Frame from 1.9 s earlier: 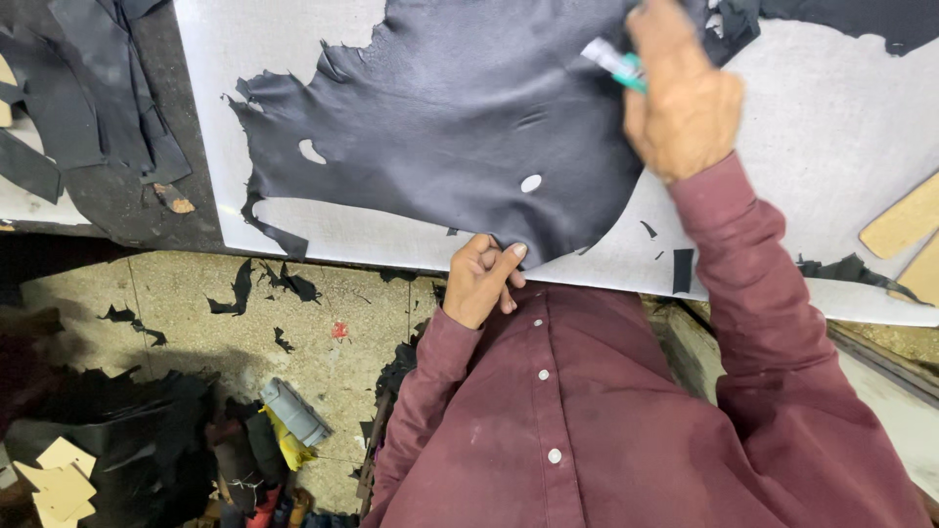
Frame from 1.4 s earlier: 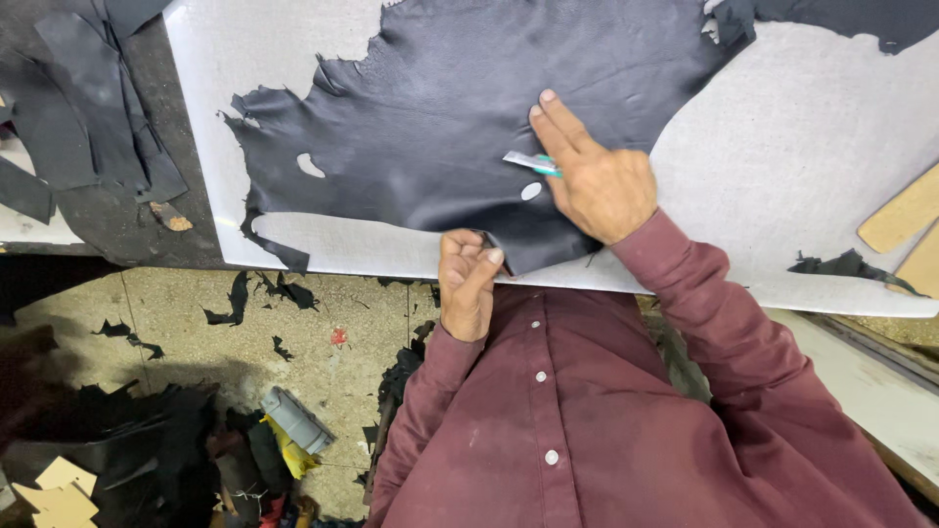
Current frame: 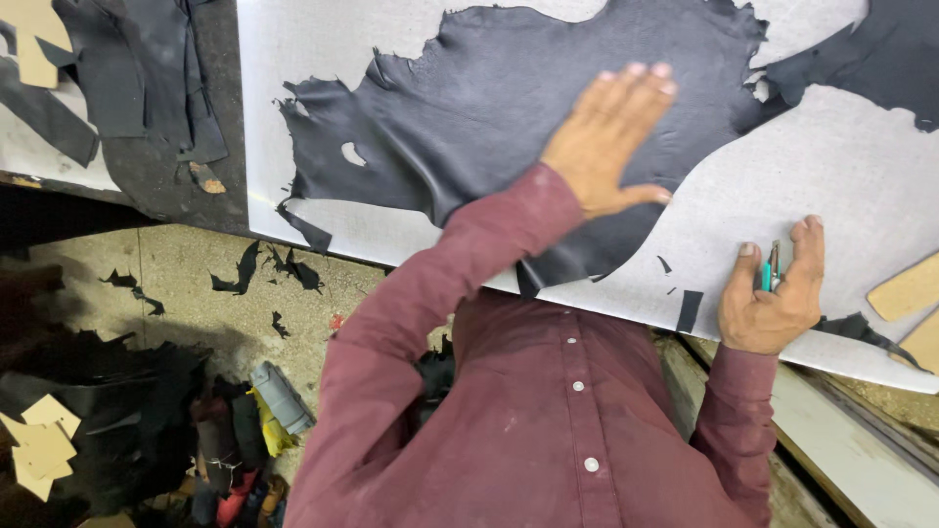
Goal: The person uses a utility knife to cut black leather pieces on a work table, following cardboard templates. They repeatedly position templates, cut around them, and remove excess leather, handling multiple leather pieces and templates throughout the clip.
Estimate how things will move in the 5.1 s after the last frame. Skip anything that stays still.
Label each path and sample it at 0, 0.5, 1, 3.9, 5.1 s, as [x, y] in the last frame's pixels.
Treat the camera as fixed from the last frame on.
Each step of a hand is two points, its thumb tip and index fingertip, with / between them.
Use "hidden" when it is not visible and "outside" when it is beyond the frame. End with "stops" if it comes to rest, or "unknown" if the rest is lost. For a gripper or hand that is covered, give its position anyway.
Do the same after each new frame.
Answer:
teal utility knife: [770, 270] [763, 258] [726, 255] [514, 227] [512, 199]
left hand: [670, 197]/[668, 81] [582, 225]/[568, 134] [434, 128]/[408, 72] [140, 278]/[141, 208] [390, 171]/[380, 124]
right hand: [753, 250]/[796, 229] [754, 242]/[786, 224] [718, 236]/[749, 217] [525, 221]/[530, 191] [501, 188]/[527, 141]

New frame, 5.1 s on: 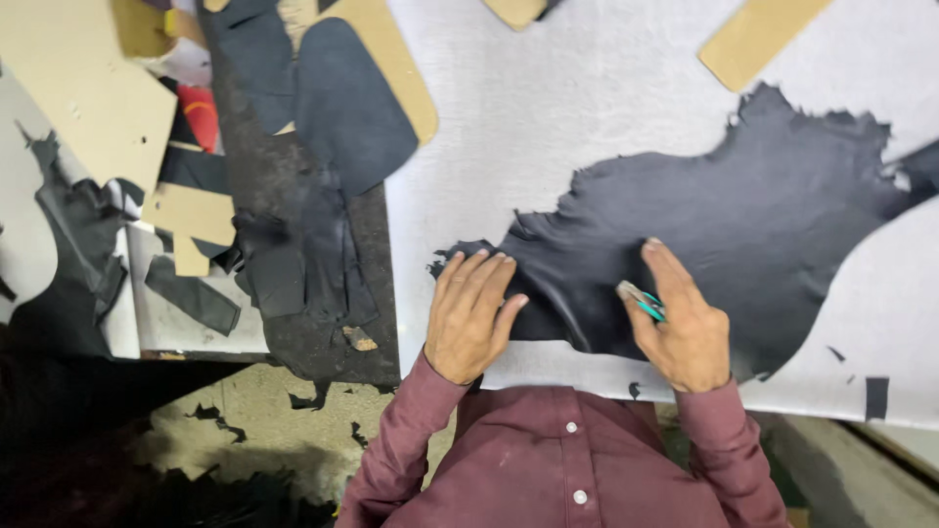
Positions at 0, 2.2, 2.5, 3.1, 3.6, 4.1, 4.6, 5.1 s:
teal utility knife: [643, 302] [679, 338] [608, 374] [682, 374] [572, 411] [671, 361] [776, 339] [760, 302]
flared cardboard template with hole and writing: hidden [109, 44] [547, 257] [637, 295] [692, 232] [680, 214] [690, 203] [707, 199]
flared cut black leather piece: hidden [219, 71] [497, 337] [498, 316] [486, 189] stops
left hand: [519, 296]/[508, 258] [136, 33]/[123, 5] [423, 327]/[426, 298] [433, 312]/[465, 259] [536, 290]/[520, 246] [652, 344]/[640, 267] [625, 276]/[633, 218] [639, 264]/[641, 204]
right hand: [625, 292]/[649, 247] [655, 321]/[677, 294] [580, 367]/[575, 351] [644, 365]/[645, 342] [559, 401]/[554, 373] [665, 358]/[675, 317] [763, 320]/[792, 295] [746, 294]/[790, 271]

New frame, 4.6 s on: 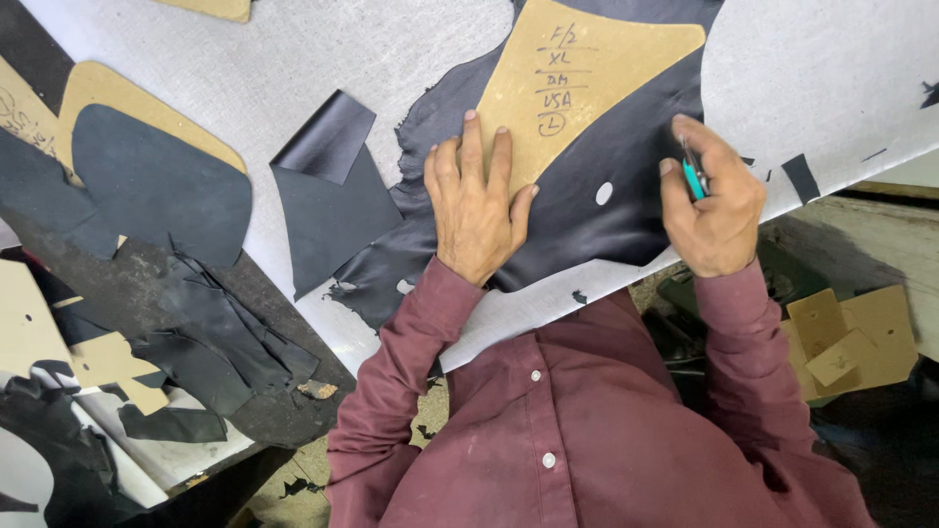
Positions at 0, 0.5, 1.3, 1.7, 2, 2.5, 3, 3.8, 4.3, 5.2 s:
teal utility knife: [691, 173] [663, 144] [650, 111] [667, 111] [699, 209] [729, 213] [696, 228] [704, 242] [707, 226] [681, 258]
flared cardboard template with hole and writing: [560, 81] [574, 68] [569, 65] [565, 66] [552, 99] stops
flared cut black leather piece: [330, 191] [330, 191] [330, 191] [330, 191] [330, 191] [330, 191] [330, 191] [312, 245] [271, 233] [180, 206]
left hand: [531, 189]/[502, 132] [537, 171]/[503, 113] [545, 158]/[504, 83] [549, 167]/[490, 74] [477, 300]/[432, 247] [432, 310]/[430, 282] [427, 308]/[429, 289] [375, 238]/[340, 206] unknown
right hand: [672, 162]/[683, 123] [648, 144]/[673, 99] [624, 129]/[665, 68] [645, 129]/[682, 71] [674, 208]/[706, 174] [679, 211]/[701, 223] [653, 230]/[676, 236] [666, 240]/[677, 242] [669, 224]/[685, 228] [631, 270]/[659, 256]

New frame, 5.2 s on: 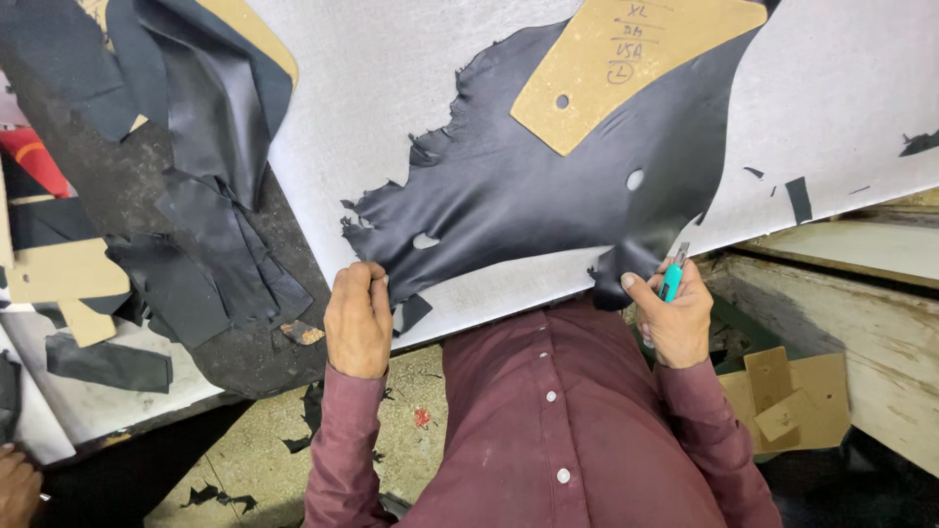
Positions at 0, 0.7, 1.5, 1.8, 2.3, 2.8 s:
large black leather hide: [580, 139] [551, 158] [560, 161] [567, 153] stops
teal utility knife: [675, 273] [786, 159] [786, 27] [711, 79] [743, 86] [773, 77]
flared cardboard template with hole and writing: [631, 53] [631, 53] [612, 70] [608, 69] [617, 74] [618, 71]
left hand: [378, 277]/[374, 271] [486, 206]/[471, 180] [524, 165]/[508, 128] [533, 178]/[511, 135] [541, 198]/[518, 157] [541, 198]/[525, 159]
right hand: [628, 279]/[655, 270] [737, 164]/[750, 146] [730, 54]/[763, 41] [713, 77]/[714, 64] [731, 85]/[730, 74] [751, 90]/[747, 77]

